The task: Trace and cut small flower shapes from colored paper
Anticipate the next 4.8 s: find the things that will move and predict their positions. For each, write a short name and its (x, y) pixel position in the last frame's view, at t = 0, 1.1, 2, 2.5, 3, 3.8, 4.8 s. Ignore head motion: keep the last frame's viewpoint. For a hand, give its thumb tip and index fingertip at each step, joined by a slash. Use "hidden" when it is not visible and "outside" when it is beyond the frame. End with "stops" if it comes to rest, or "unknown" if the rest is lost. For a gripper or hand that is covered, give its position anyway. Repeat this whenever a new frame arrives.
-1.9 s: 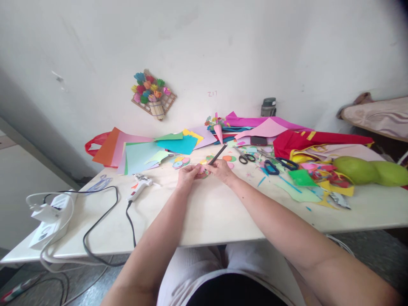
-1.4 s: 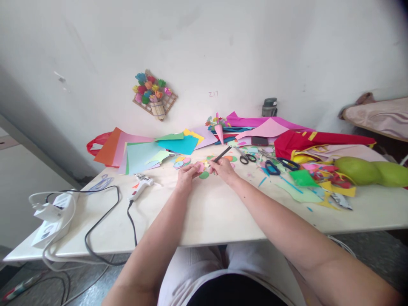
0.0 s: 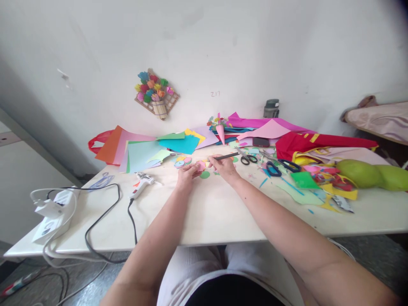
black pen: (224, 156) (218, 160) (226, 162) (222, 165) (230, 157) (241, 146) (224, 151)
pink paper circle: (200, 166) (202, 169) (202, 166) (205, 166) (206, 165) (231, 146) (218, 159)
right hand: (209, 158)/(208, 162) (203, 169)/(203, 170) (212, 158)/(213, 161) (207, 165)/(209, 169) unknown

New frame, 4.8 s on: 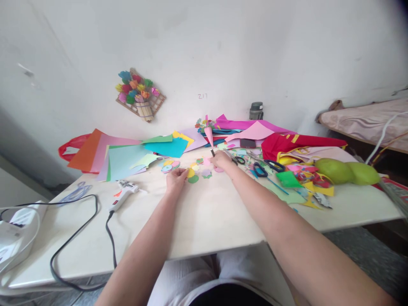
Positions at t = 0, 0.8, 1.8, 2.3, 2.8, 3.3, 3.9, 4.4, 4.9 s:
black pen: (213, 154) (211, 159) (225, 149) (223, 152) (209, 163) (205, 169) (209, 163) (207, 166) (207, 166)
pink paper circle: (207, 162) (196, 162) (212, 158) (215, 153) (194, 166) (193, 172) stops
lavender paper flower template: (207, 173) (207, 173) (207, 173) (207, 173) (207, 173) (203, 173) (199, 173) (194, 174) (191, 175)
yellow paper circle: (191, 173) (190, 174) (212, 167) (216, 176) (216, 176) hidden hidden hidden hidden
left hand: (189, 170)/(187, 172) (188, 171)/(187, 173) (195, 178)/(188, 177) (193, 178)/(188, 178) (193, 172)/(190, 173) (188, 169)/(190, 171) (192, 172)/(191, 173) (191, 171)/(190, 174) (187, 169)/(190, 173)
right hand: (209, 160)/(211, 162) (200, 163)/(203, 167) (214, 157)/(214, 158) (216, 153)/(215, 155) (197, 164)/(200, 168) (196, 170)/(198, 172) (195, 164)/(200, 170) (195, 170)/(198, 173) (195, 172)/(199, 173)

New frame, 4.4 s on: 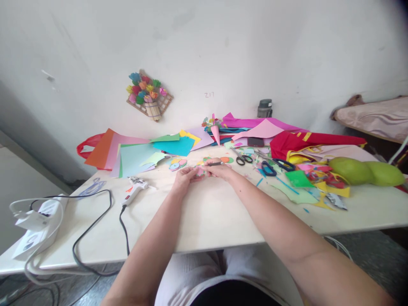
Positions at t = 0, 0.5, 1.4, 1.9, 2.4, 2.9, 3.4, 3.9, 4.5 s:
black pen: (214, 164) (214, 164) (216, 161) (214, 165) (214, 164) (214, 165) (213, 165) (210, 170) (209, 174)

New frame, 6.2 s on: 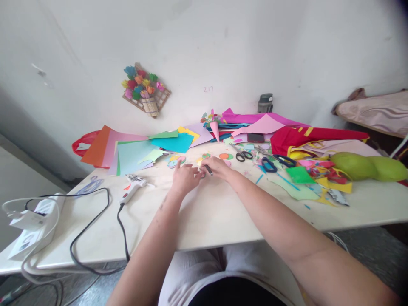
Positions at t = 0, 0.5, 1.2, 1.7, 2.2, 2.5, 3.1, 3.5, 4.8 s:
black pen: (208, 169) (211, 163) (212, 157) (211, 154) (211, 155) (210, 156) (210, 156) (210, 156) (207, 158)
left hand: (201, 174)/(202, 176) (212, 186)/(206, 176) (213, 187)/(202, 175) (212, 186)/(205, 176) (213, 188)/(206, 175) (213, 188)/(206, 176) (213, 188)/(206, 174) (213, 188)/(206, 175) (201, 182)/(205, 178)
right hand: (204, 170)/(203, 172) (203, 164)/(202, 166) (200, 159)/(200, 163) (202, 163)/(201, 166) stops

